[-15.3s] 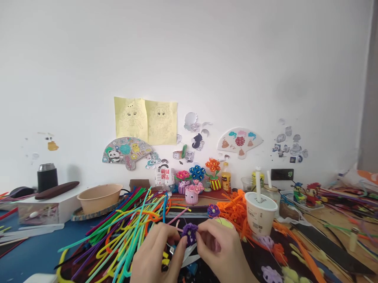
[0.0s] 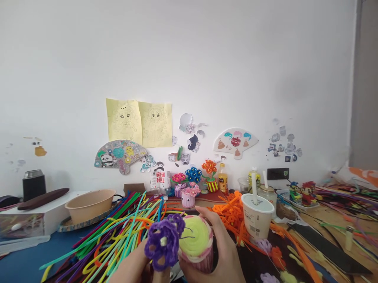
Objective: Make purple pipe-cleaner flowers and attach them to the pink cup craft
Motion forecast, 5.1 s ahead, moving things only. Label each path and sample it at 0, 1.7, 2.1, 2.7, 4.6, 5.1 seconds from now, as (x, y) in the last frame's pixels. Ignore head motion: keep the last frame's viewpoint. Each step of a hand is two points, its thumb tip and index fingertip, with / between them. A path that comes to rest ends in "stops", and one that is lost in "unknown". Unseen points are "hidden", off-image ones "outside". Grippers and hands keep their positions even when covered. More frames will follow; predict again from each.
right hand: (190, 250)/(197, 212) (192, 242)/(198, 210) (192, 244)/(197, 211) (188, 251)/(195, 214) (191, 251)/(195, 225) (192, 249)/(198, 220)

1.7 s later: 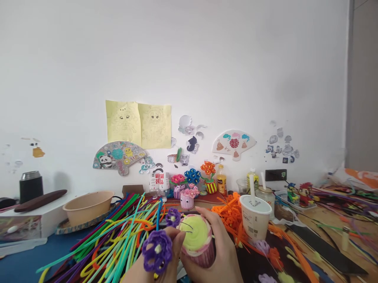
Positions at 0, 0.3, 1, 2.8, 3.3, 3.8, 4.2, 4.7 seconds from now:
purple pipe-cleaner flower: hidden hidden (159, 236) hidden (161, 239) (172, 224) (179, 230) (194, 219)
pink cup craft with yellow top: (198, 241) (198, 242) (195, 246) (197, 249) (197, 243) (194, 243) (195, 243) (195, 246)
right hand: (190, 243)/(197, 211) (190, 245)/(196, 212) (187, 252)/(194, 215) (189, 251)/(194, 226) (191, 249)/(196, 221) (186, 252)/(193, 220) (187, 254)/(193, 220) (185, 252)/(197, 210)

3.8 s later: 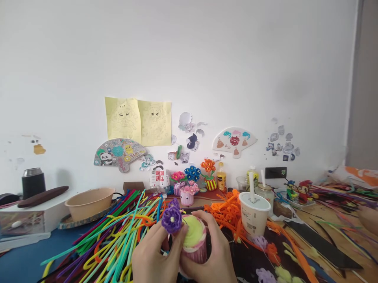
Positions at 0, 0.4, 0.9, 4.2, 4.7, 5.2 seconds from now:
purple pipe-cleaner flower: (172, 220) (179, 226) (194, 216) (215, 215) stops
pink cup craft with yellow top: (194, 239) (195, 239) (195, 242) (209, 227) (209, 236) (209, 236)
left hand: (181, 225)/(180, 231) (182, 228)/(184, 228) (185, 233)/(189, 226) outside (161, 221)/(170, 228) (145, 212)/(146, 223)
right hand: (185, 247)/(193, 217) (187, 249)/(192, 216) (184, 247)/(196, 207) (216, 242)/(209, 207) (227, 218)/(227, 194) unknown

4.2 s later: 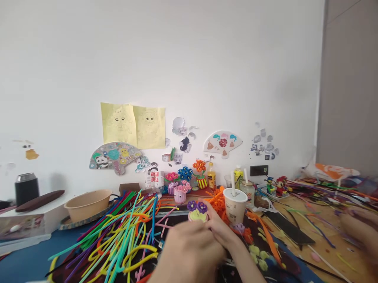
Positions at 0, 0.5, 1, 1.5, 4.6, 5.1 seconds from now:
left hand: (222, 260)/(228, 270) (157, 215)/(165, 220) (144, 208)/(145, 217) (136, 199)/(137, 214) (167, 232)/(166, 226) (169, 226)/(168, 224)
right hand: (203, 230)/(198, 202) (212, 210)/(212, 190) unknown

